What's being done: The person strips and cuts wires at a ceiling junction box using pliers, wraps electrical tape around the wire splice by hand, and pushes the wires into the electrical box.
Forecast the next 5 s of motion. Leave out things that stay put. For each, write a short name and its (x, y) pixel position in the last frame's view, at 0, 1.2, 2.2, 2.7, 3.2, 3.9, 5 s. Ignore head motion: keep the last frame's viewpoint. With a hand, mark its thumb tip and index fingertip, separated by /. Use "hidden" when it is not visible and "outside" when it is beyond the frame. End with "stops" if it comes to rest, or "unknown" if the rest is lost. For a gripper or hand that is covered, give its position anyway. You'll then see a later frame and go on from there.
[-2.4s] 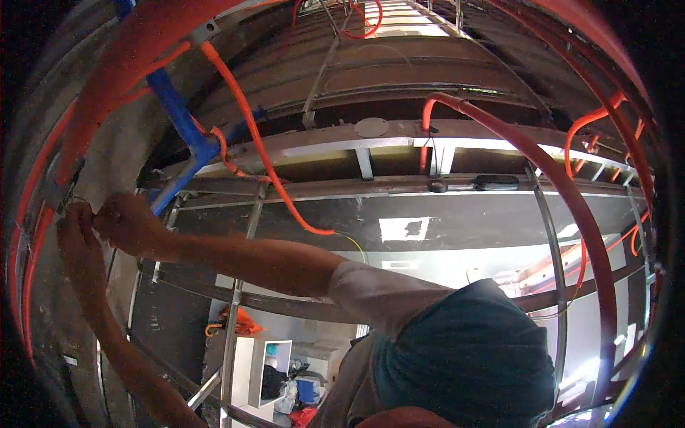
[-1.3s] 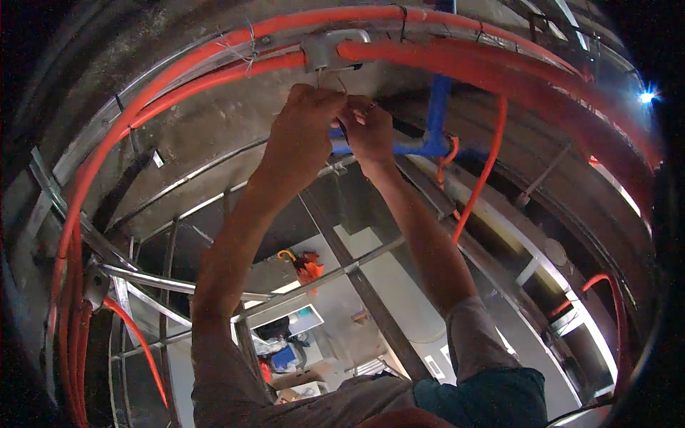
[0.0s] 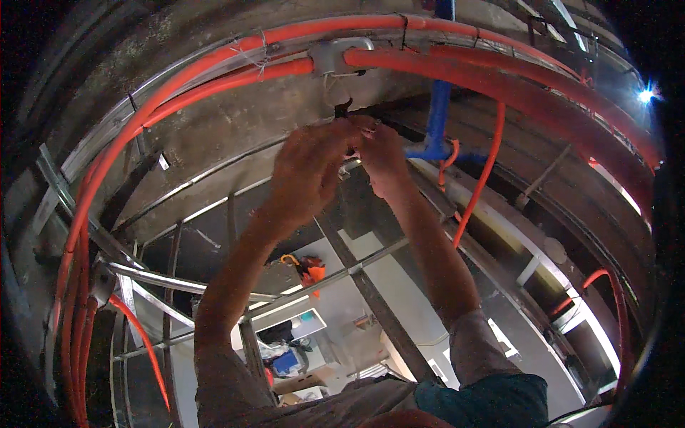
spliced white wires: (335, 94) (334, 80) (341, 90) (340, 90) (349, 87) (336, 78) (341, 86)
left hand: (350, 157)/(357, 141) (332, 120)/(349, 95) (342, 166)/(355, 156) (330, 116)/(342, 102) (337, 114)/(349, 103) (343, 113)/(350, 83) (334, 118)/(349, 102)
right hand: (342, 123)/(337, 127) (343, 109)/(345, 107) (350, 121)/(344, 122) (343, 130)/(339, 138) (351, 127)/(355, 124) (351, 104)/(355, 82) (356, 133)/(352, 140)

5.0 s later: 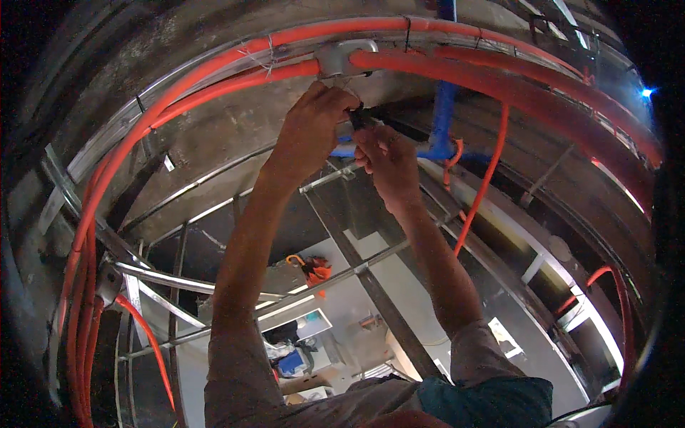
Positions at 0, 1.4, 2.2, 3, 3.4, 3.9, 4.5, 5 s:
black electrical tape: (356, 120) (347, 102) (354, 114) (366, 119) (350, 106) (347, 105) (353, 113) (354, 113)
left hand: (338, 119)/(353, 104) (340, 122)/(332, 74) (336, 117)/(349, 99) (348, 114)/(354, 105) (339, 115)/(349, 95) (341, 116)/(342, 77) (345, 121)/(337, 84) (345, 118)/(348, 103)
right hand: (361, 134)/(356, 141) (359, 104)/(350, 103) (354, 118)/(352, 128) (376, 131)/(375, 131) (352, 108)/(349, 107) (356, 106)/(352, 103) (353, 109)/(362, 125) (351, 110)/(355, 127)

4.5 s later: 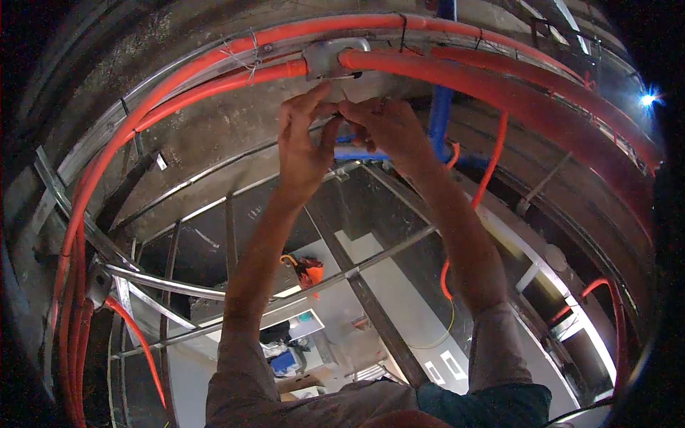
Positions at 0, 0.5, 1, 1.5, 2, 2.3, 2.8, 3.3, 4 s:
black electrical tape: (342, 116) (344, 116) (352, 111) (360, 111) (350, 109) (343, 107) (346, 105) hidden hidden
spliced white wires: (337, 93) (335, 89) (340, 89) (337, 91) (335, 89) (332, 85) stops
left hand: (334, 124)/(325, 86) (335, 121)/(338, 105) (334, 117)/(343, 103) (343, 118)/(346, 108) (333, 120)/(344, 109) (324, 124)/(343, 92) (333, 118)/(342, 85) (327, 122)/(341, 86) (333, 117)/(343, 100)
right hand: (343, 111)/(352, 128) (341, 113)/(345, 130) (352, 116)/(355, 122) (375, 114)/(376, 117) (351, 108)/(348, 108) (348, 113)/(340, 104) (351, 122)/(344, 101) (348, 99)/(335, 96) (345, 115)/(346, 115)

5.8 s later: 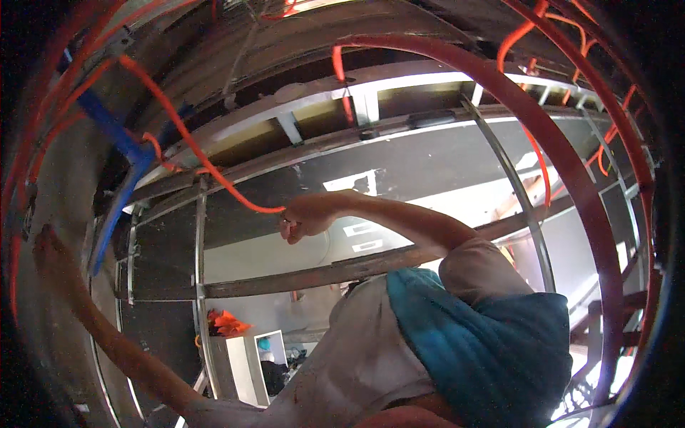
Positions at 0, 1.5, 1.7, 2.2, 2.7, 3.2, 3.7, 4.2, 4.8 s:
spliced white wires: hidden (36, 228) (34, 223) (40, 227) (38, 219) (37, 221) (39, 218) (37, 224) (39, 203)
left hand: (52, 237)/(47, 225) (59, 221)/(45, 221) (57, 224)/(44, 223) (55, 223)/(41, 232) (46, 222)/(36, 228) (45, 222)/(29, 251) (51, 208)/(46, 218) (48, 223)/(33, 244) (46, 215)/(26, 226)
right hand: (294, 242)/(290, 238) (374, 262)/(372, 260) (372, 262)/(372, 261) (373, 261)/(374, 260) (359, 254)/(363, 254) (363, 246)/(368, 248) (205, 228)/(196, 221) (58, 207)/(39, 172) (55, 187)/(40, 156)

